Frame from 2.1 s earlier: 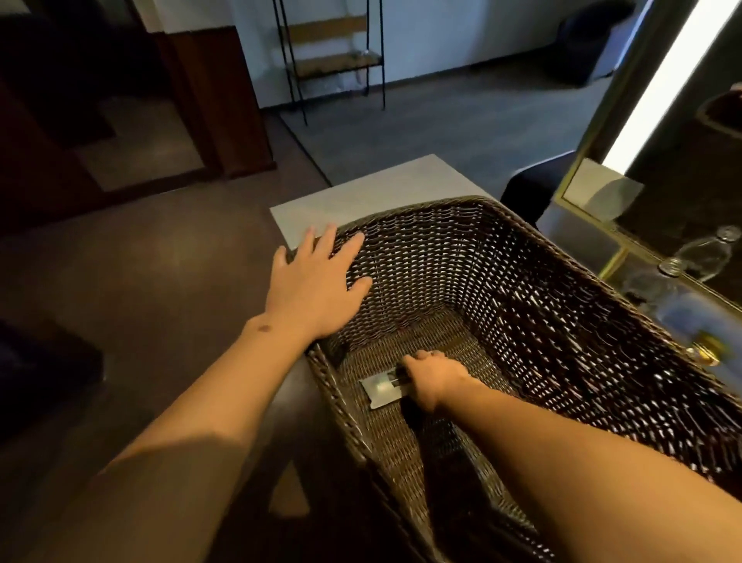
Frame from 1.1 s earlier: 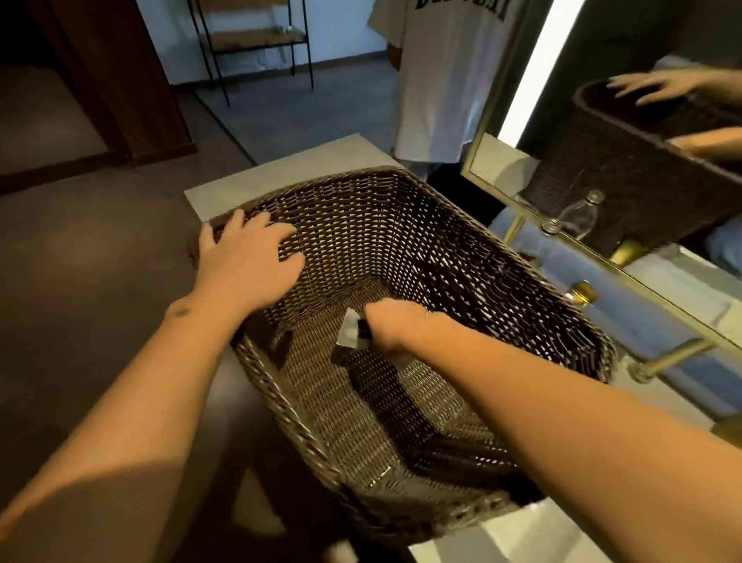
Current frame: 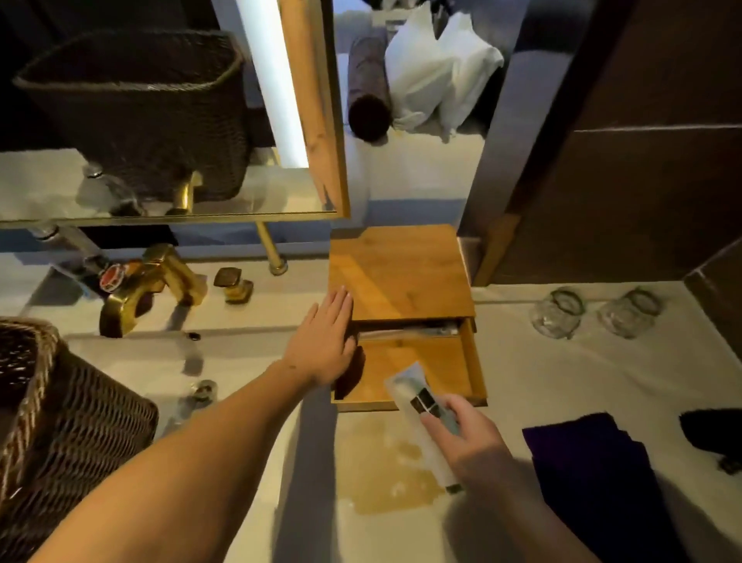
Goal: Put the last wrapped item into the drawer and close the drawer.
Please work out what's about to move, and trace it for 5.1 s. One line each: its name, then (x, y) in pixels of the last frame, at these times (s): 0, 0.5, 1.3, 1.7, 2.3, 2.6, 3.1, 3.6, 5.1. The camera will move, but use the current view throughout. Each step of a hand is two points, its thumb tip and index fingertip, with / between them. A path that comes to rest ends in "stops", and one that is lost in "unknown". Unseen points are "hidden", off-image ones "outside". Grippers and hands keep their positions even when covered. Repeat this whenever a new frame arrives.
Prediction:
frosted sachet with black label: (424, 416) (403, 344) (378, 343) (377, 342) (373, 359) stops
long wrapped toothbrush packet: (408, 332) (408, 332) (408, 332) (408, 332) (408, 332) (409, 335) (414, 364) (414, 363) (404, 345)
left hand: (358, 334)/(349, 292) (349, 341)/(347, 293) (367, 353)/(349, 294) (367, 353)/(349, 294) (350, 337)/(349, 295) (350, 337)/(348, 296) (351, 336)/(349, 296) (351, 337)/(349, 297) (352, 331)/(346, 293)
right hand: (420, 412)/(416, 413) (402, 356)/(398, 354) (376, 385)/(380, 356) (376, 388)/(374, 362) (353, 384)/(356, 360) (362, 352)/(364, 329) (362, 350)/(369, 327) (356, 349)/(364, 327) (396, 413)/(395, 415)

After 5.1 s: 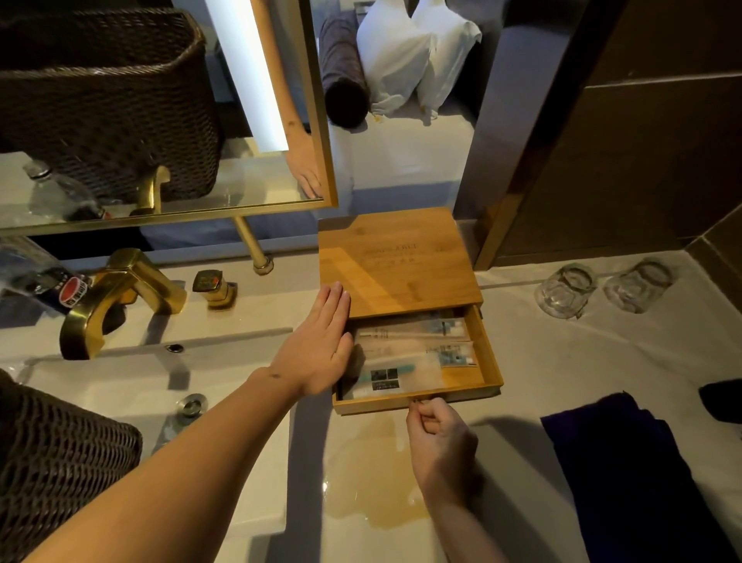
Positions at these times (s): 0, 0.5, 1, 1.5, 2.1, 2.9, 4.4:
bamboo drawer: (415, 366) (413, 359) (414, 361) (415, 357) (414, 348) (414, 337) (412, 321)
right hand: (407, 412)/(407, 416) (405, 406)/(405, 409) (405, 408)/(405, 410) (409, 401)/(410, 408) (408, 389)/(408, 394) (404, 365)/(404, 369) (398, 327)/(400, 335)

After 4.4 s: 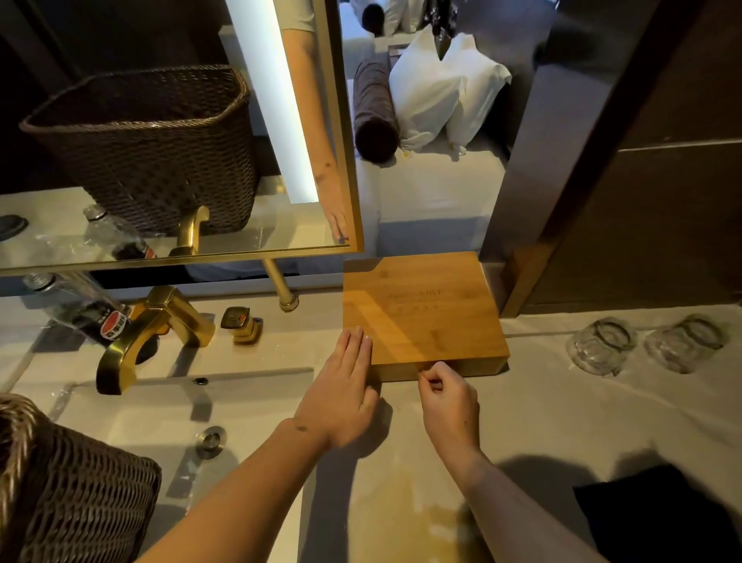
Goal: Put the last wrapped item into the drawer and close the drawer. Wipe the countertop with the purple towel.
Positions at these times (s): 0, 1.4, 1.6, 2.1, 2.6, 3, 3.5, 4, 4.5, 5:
purple towel: (655, 520) outside outside (496, 562) outside (494, 460) (472, 504) outside (373, 459) (384, 528)
left hand: (373, 381)/(364, 334) outside/(297, 562) outside/(297, 562) outside/(298, 562) outside/(297, 560) outside/(298, 561) outside/(295, 560) outside outside outside
right hand: (420, 376)/(421, 386) (613, 538)/(630, 492) (598, 526)/(603, 490) (432, 535)/(435, 486) outside/(484, 547) (448, 448)/(450, 408) (424, 501)/(417, 455) outside (323, 471)/(327, 422) (338, 561)/(329, 500)

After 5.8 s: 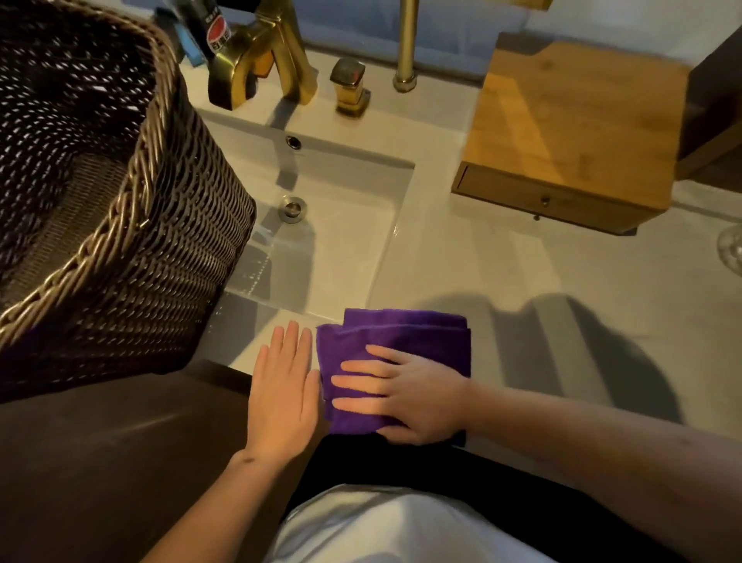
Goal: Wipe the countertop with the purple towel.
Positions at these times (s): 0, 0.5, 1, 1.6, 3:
purple towel: (394, 371) (501, 262) (420, 373) (578, 307) (668, 427)
left hand: (311, 366)/(303, 331) (321, 368)/(315, 333) (318, 370)/(312, 335) (320, 372)/(312, 335) (362, 383)/(355, 342)
right hand: (381, 425)/(343, 394) (460, 297)/(439, 255) (371, 405)/(370, 353) (529, 275)/(571, 255) (613, 384)/(639, 357)

